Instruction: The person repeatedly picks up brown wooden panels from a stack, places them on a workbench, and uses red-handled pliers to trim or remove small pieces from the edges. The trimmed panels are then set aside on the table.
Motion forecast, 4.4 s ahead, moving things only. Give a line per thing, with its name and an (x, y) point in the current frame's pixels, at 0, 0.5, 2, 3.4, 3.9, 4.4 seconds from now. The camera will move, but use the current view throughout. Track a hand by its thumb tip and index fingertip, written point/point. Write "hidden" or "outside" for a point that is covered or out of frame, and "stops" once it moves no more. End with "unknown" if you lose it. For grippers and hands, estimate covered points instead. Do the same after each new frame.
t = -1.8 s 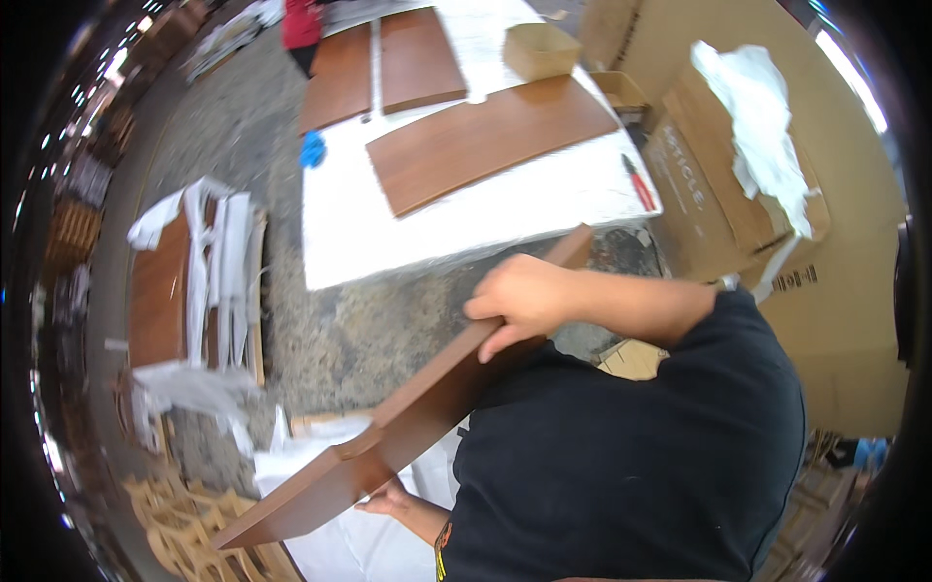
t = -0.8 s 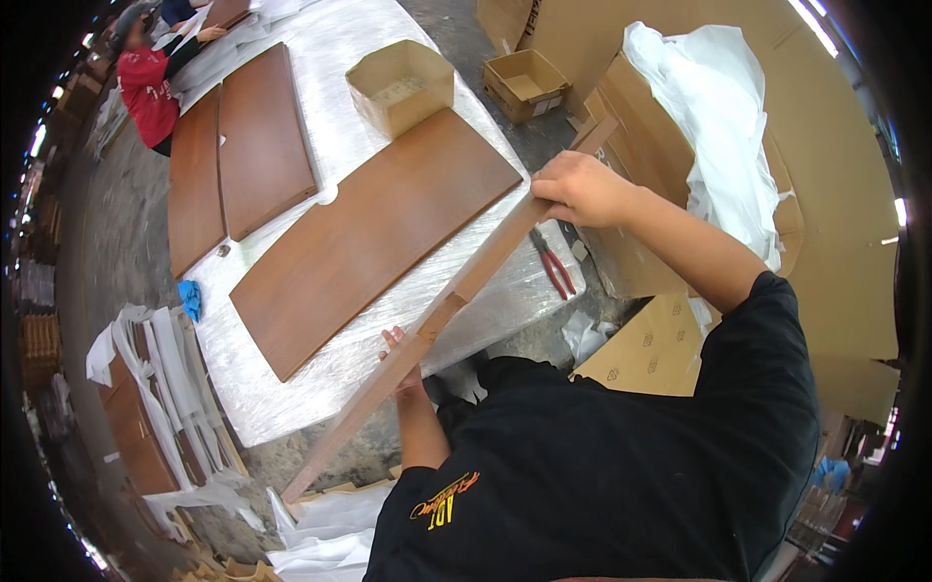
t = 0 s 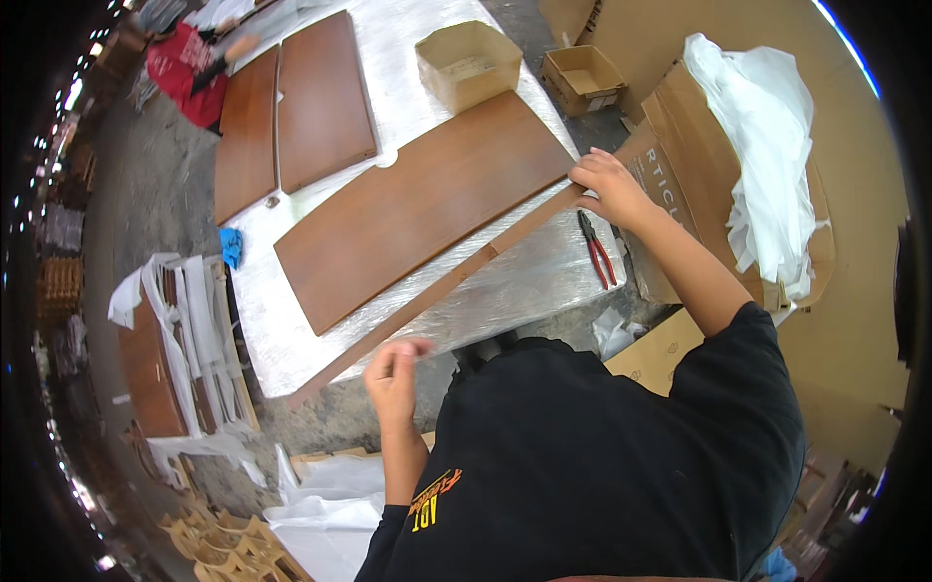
brown notched wooden panel: (451, 281) (489, 250) (439, 273) (479, 270) stops
red-handled pliers: (594, 249) (596, 239) (481, 307) (520, 309) stops
left hand: (417, 337)/(411, 321) (465, 277)/(460, 260) (425, 286)/(415, 276) (448, 315)/(450, 289) (456, 304)/(457, 278) (457, 311)/(458, 285)
right hand: (576, 200)/(579, 176) (593, 265)/(612, 250) (476, 321)/(487, 324) (513, 330)/(538, 332) (525, 326)/(539, 331) (533, 322)/(544, 317)

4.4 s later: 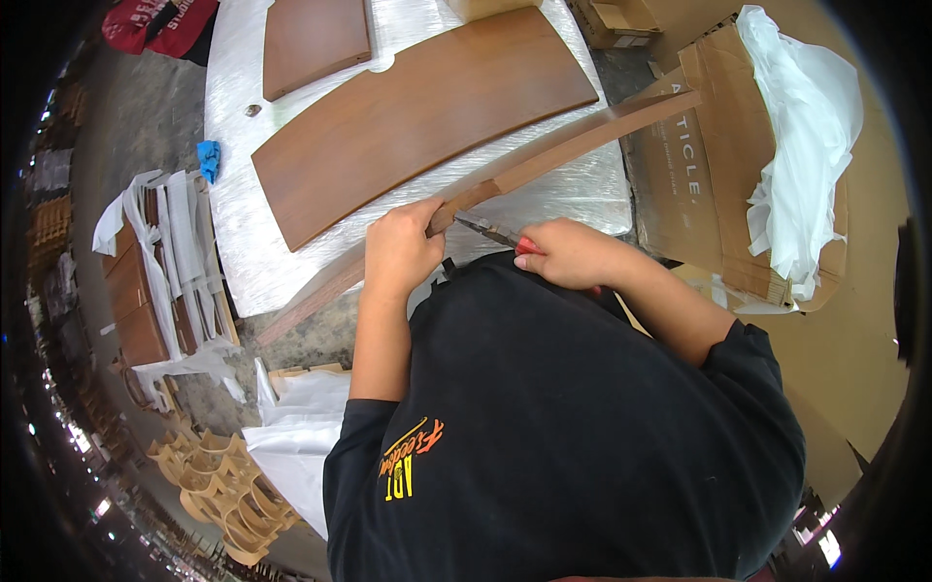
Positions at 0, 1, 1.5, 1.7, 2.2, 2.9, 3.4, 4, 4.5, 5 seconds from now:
brown notched wooden panel: (473, 192) (465, 197) (471, 157) (478, 155) (463, 156) (443, 158) (424, 178) (429, 174) (430, 168) (427, 157)
red-handled pliers: (518, 244) (518, 251) (563, 197) (595, 18) outside (512, 201) (499, 214) (499, 216) (484, 218) (475, 206)
left hand: (435, 234)/(440, 203) (434, 243)/(439, 209) (426, 193)/(419, 175) (459, 177)/(446, 177) (439, 174)/(430, 175) (427, 182)/(406, 172) (418, 196)/(398, 186) (420, 191)/(401, 182) (421, 189)/(401, 181) (419, 176)/(398, 170)
right hand: (524, 261)/(537, 257) (508, 272)/(523, 280) (568, 212)/(583, 239) (606, 1)/(607, 46) outside (508, 222)/(517, 222) (492, 230)/(503, 236) (484, 215)/(497, 243) (472, 206)/(479, 244) (472, 187)/(474, 232)

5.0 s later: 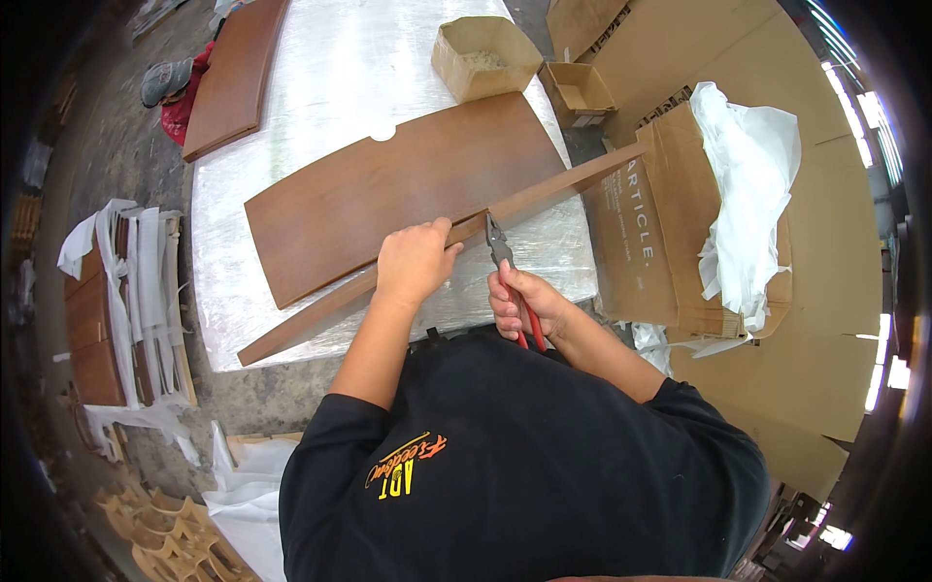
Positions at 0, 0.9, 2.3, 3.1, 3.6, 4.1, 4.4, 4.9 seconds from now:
brown notched wooden panel: (466, 230) (464, 226) (438, 222) (417, 212) (399, 264) (361, 255) (357, 207) (353, 127)
red-handled pliers: (507, 274) (579, 104) (535, 298) stops
left hand: (458, 247)/(438, 239) (464, 229)/(445, 222) (320, 211)/(300, 206) (288, 244)/(268, 268) (285, 337)/(273, 358) (308, 404)/(317, 425) (332, 368)/(342, 382) (338, 239)/(339, 253)
right hand: (507, 257)/(507, 295) (590, 71)/(582, 111) (571, 228)/(586, 209) (537, 146)/(556, 147) (515, 175)/(533, 174) (401, 140)/(424, 125) (376, 118)/(392, 88) (390, 111)/(406, 104)

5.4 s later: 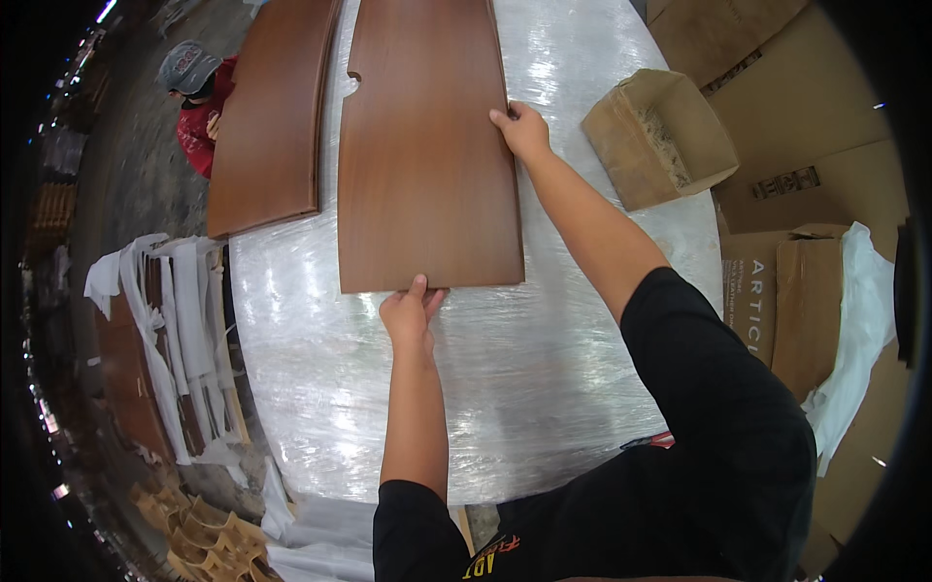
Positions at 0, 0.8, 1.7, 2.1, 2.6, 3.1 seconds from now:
brown notched wooden panel: (428, 131) (435, 72) stops
red-handled pliers: (651, 441) (630, 419) (603, 307) (535, 196) stops
crumpled white foam sheet: (859, 332) (859, 332) (859, 332) (859, 332) (859, 344) (857, 370)
left hand: (420, 275)/(422, 280) (505, 391)/(502, 368) (501, 510)/(492, 504) (524, 426)/(520, 434) (612, 425)/(601, 440) (820, 396)/(817, 387)
right hand: (490, 113)/(508, 107) (627, 453)/(633, 433) (679, 375)/(684, 359) (729, 370)/(732, 364) (823, 398)/(830, 386) (806, 454)/(803, 439)

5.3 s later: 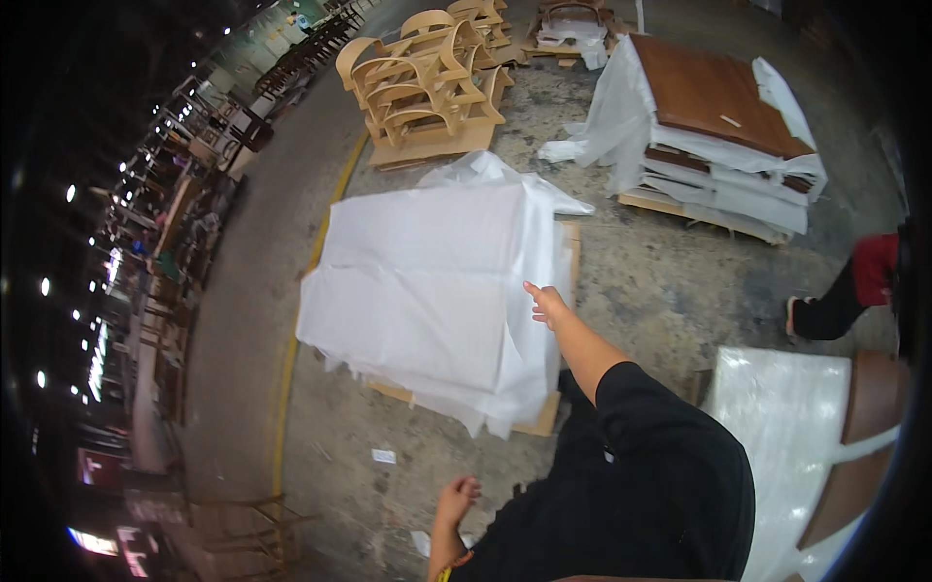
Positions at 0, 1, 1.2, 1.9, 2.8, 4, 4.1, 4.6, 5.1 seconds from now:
brown notched wooden panel: hidden (435, 339) (435, 339) (435, 339) (409, 342) (526, 328) (560, 329) (711, 461) (739, 513)
white foam cover sheet: (422, 291) (392, 308) (372, 368) (375, 382) (356, 385) hidden hidden hidden hidden
left hand: (475, 475)/(478, 473) (406, 423)/(401, 420) (433, 474)/(432, 478) (405, 442)/(405, 443) (407, 379)/(416, 381) (441, 355)/(489, 334) (499, 371)/(549, 345) (730, 421)/(723, 443) (779, 533)/(764, 535)
right hand: (523, 278)/(534, 288) (475, 263)/(478, 255) (453, 282)/(456, 262) (513, 290)/(522, 281) (440, 292)/(463, 302) (610, 535)/(639, 528) (651, 560)/(670, 553) outside outside

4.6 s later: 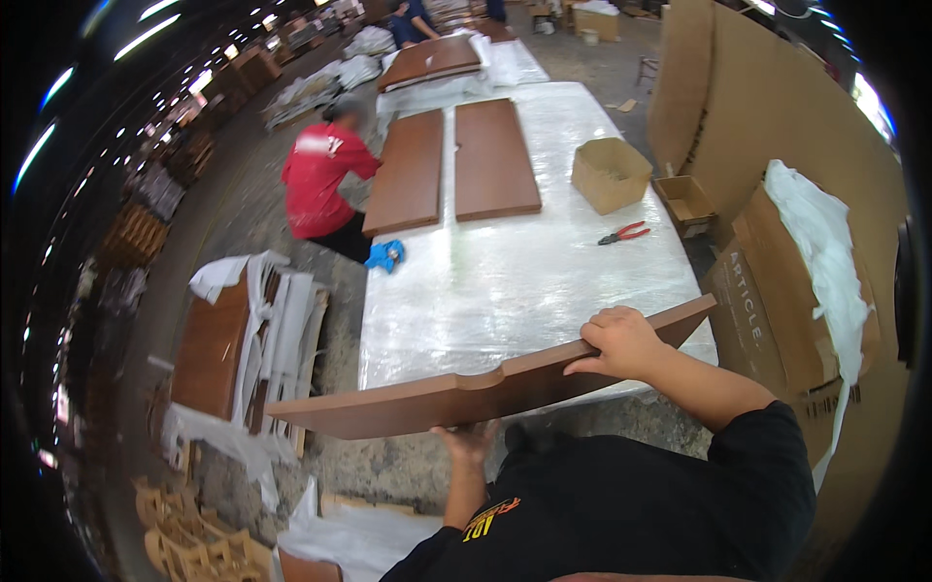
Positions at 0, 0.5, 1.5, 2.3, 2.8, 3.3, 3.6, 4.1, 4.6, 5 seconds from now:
brown notched wooden panel: (488, 396) (533, 340) (529, 366) (547, 337) stops
red-handled pliers: (623, 234) (623, 234) (623, 236) (691, 184) (596, 352) (558, 352) (551, 353) stops
left hand: (425, 425)/(458, 407) (507, 339)/(520, 345) (557, 293)/(549, 285) (530, 310)/(529, 304) (516, 320)/(512, 309) (517, 320)/(513, 310) (518, 329)/(516, 317) (519, 327)/(534, 308) (524, 323)/(541, 313) (524, 321)/(542, 270)
right hand: (568, 372)/(597, 345) (608, 318)/(629, 299) (636, 237)/(638, 229) (685, 193)/(691, 196) (578, 360)/(582, 364) (556, 362)/(564, 361) (550, 370)/(562, 360) (548, 375)/(561, 365) (547, 377)/(560, 362) (543, 372)/(555, 360)

